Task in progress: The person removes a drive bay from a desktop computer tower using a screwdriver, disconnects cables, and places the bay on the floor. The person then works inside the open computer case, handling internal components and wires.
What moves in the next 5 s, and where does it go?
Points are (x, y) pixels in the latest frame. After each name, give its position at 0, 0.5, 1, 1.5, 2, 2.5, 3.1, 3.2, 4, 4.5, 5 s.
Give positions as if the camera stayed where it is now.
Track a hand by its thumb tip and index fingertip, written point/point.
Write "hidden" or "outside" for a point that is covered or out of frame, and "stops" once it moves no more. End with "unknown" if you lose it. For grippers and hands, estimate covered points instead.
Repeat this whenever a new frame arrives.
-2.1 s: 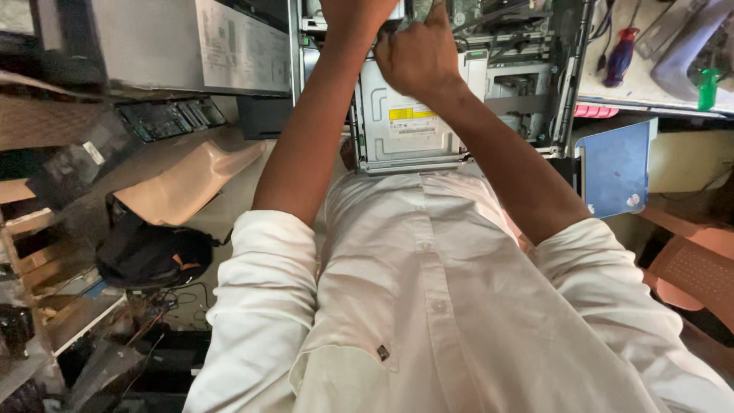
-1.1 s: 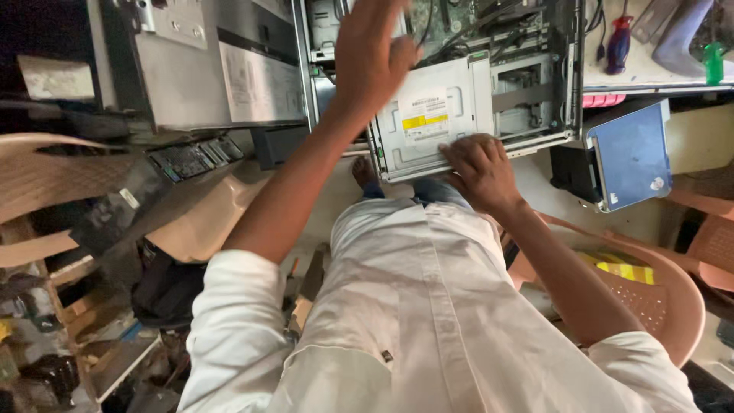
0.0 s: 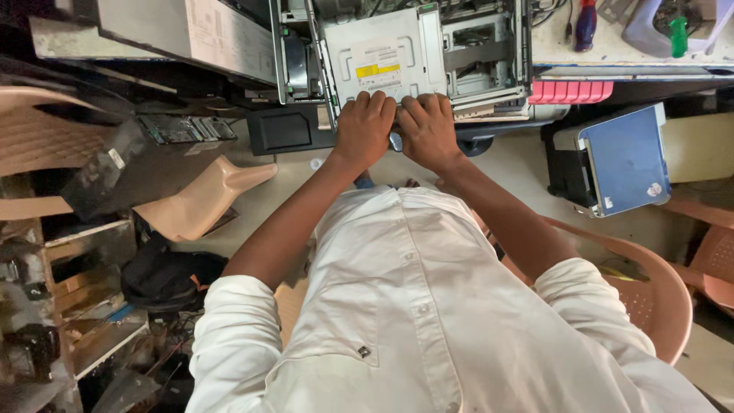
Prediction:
open desktop computer case: (424, 52) (435, 61) (448, 57) (446, 58) (442, 40) (433, 40) (425, 55) (424, 58) (419, 60) (419, 40) (425, 38)
left hand: (382, 125)/(385, 116) (392, 126)/(394, 93) (432, 93)/(436, 19) (431, 79)/(425, 28) (420, 84)/(409, 46) (405, 86)/(392, 60) (397, 83)/(382, 77) (400, 83)/(382, 77) (405, 74)/(372, 86) (402, 72)/(372, 81) (399, 84)/(375, 77)
right hand: (403, 131)/(398, 113) (479, 108)/(480, 96) (493, 105)/(488, 94) (498, 101)/(494, 93) (452, 84)/(467, 56) (463, 101)/(478, 76) (482, 121)/(501, 95) (484, 126)/(502, 99) (477, 114)/(497, 93) (479, 83)/(489, 64) (428, 67)/(426, 64)

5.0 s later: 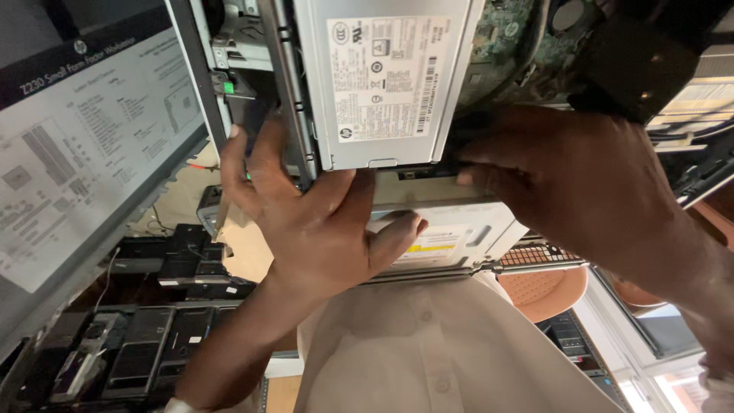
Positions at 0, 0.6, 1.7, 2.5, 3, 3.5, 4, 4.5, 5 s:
open desktop computer case: (482, 115) (457, 121) (452, 156) (556, 189) (565, 190) (573, 153) (596, 111) (623, 80) (626, 84)
left hand: (410, 215)/(358, 169) (400, 203)/(345, 157) (396, 212)/(343, 165) (449, 209)/(395, 175) (470, 193)/(417, 164) (470, 143)/(415, 121) (470, 137)/(412, 110) (484, 133)/(418, 101) (487, 127)/(419, 94)
right hand: (469, 176)/(465, 156) (468, 161)/(436, 142) (447, 167)/(441, 150) (493, 170)/(461, 158) (503, 147)/(485, 134) (493, 68)/(468, 59) (506, 90)/(478, 77) (503, 73)/(486, 62) (527, 82)/(499, 73)

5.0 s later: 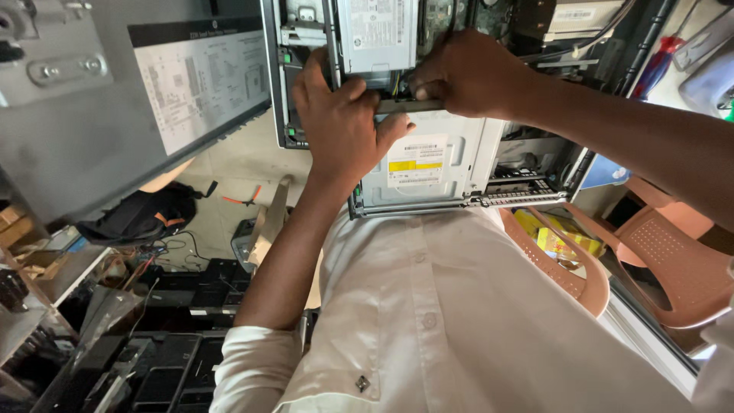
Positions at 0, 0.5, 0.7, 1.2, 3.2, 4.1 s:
left hand: (408, 123)/(367, 103) (411, 127)/(370, 107) (409, 125)/(369, 105) (409, 124)/(370, 106) outside outside
right hand: (435, 100)/(419, 95) (425, 95)/(420, 87) (426, 89)/(426, 81) (429, 58)/(433, 48) (394, 63)/(407, 73) (632, 113)/(631, 112)

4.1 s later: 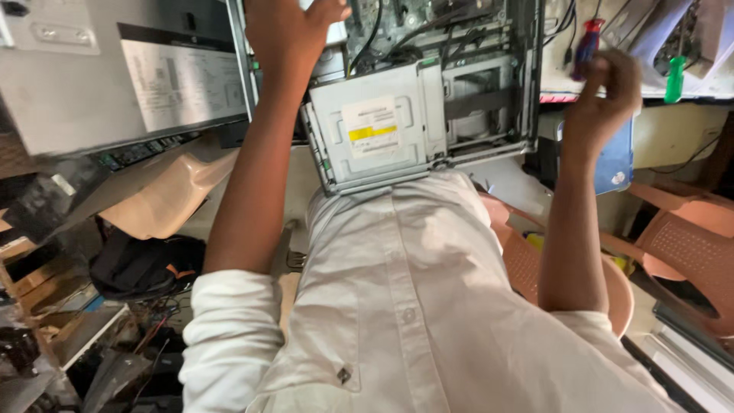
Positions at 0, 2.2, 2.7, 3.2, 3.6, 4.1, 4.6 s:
open desktop computer case: (413, 75) hidden (374, 62) (375, 51) (376, 63) (400, 68) (380, 59)
screwdriver with red and blue handle: (587, 48) (506, 149) (436, 135) (419, 142) (470, 144) (482, 160) (472, 167)
metal screwdriver shaft: (598, 9) (427, 137) (392, 141) (395, 152) (427, 159) (441, 167) (429, 183)
right hand: (584, 71)/(583, 70) (494, 162)/(508, 145) (422, 149)/(449, 152) (422, 186)/(416, 163) (458, 176)/(460, 159) (473, 185)/(477, 167) (479, 211)/(457, 172)

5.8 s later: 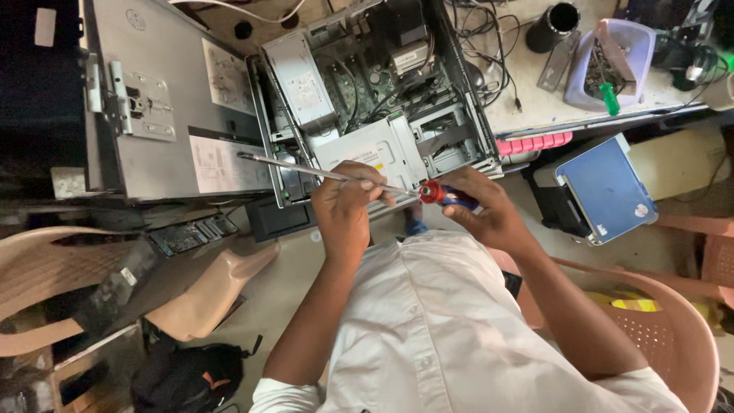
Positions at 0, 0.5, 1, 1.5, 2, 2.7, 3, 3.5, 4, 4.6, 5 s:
open desktop computer case: (373, 98) (373, 98) (373, 98) (373, 98) (373, 98) (373, 98) (373, 98) (385, 104) stops
screwdriver with red and blue handle: (447, 196) (445, 188) (451, 188) (443, 200) (432, 193) (444, 177) (498, 173) (491, 173) (482, 169) (466, 156) (453, 149)
metal screwdriver shaft: (327, 174) (336, 169) (351, 168) (362, 167) (367, 166) (376, 160) (437, 159) (446, 160) (442, 158) (433, 154) (431, 152)
left hand: (362, 184)/(370, 182) (385, 175)/(390, 174) (376, 174)/(388, 173) (391, 165)/(387, 166) (410, 168)/(408, 183) (387, 153)/(389, 165) (360, 182)/(347, 170) (358, 177)/(344, 147) (359, 174)/(346, 143) stops
right hand: (442, 214)/(439, 183) (438, 205)/(437, 174) (444, 205)/(445, 172) (434, 209)/(432, 182) (422, 199)/(428, 176) (435, 193)/(443, 164) (495, 184)/(501, 160) (490, 184)/(492, 159) (482, 181)/(484, 157) (463, 165)/(490, 156) (469, 166)/(462, 150)

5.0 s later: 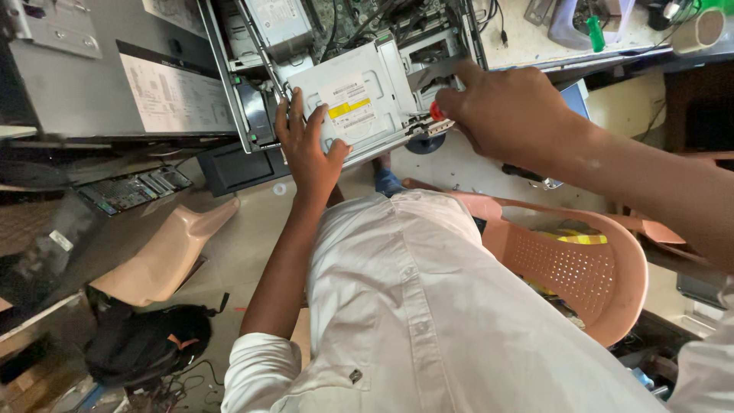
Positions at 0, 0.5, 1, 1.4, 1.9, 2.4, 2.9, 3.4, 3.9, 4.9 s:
open desktop computer case: (361, 60) (360, 62) (357, 63) (356, 66) (362, 65) (373, 64) (370, 72) (392, 105) (397, 100) (386, 99)
screwdriver with red and blue handle: (444, 110) (460, 122) (444, 117) (435, 123) (453, 119) (466, 125) (458, 127) (478, 133) (475, 137) (471, 131)
metal screwdriver shaft: (420, 115) (422, 119) (416, 117) (413, 120) (423, 116) (433, 119) (430, 121) (448, 138) (440, 133) (437, 129)
left hand: (340, 142)/(325, 110) (341, 144)/(326, 111) (339, 142)/(328, 109) (344, 145)/(327, 108) (367, 134)/(355, 87) (373, 126)/(358, 77) (365, 119)/(357, 80) (338, 92)/(334, 64) (323, 77)/(290, 50) (341, 145)/(306, 99)
right hand: (462, 128)/(453, 111) (461, 134)/(481, 125) (447, 127)/(480, 130) (461, 137)/(456, 125) (455, 133)/(479, 128) (466, 139)/(488, 132) (465, 141)/(486, 136) (477, 138)/(484, 139) (477, 146)/(486, 140) (485, 145)/(485, 133)

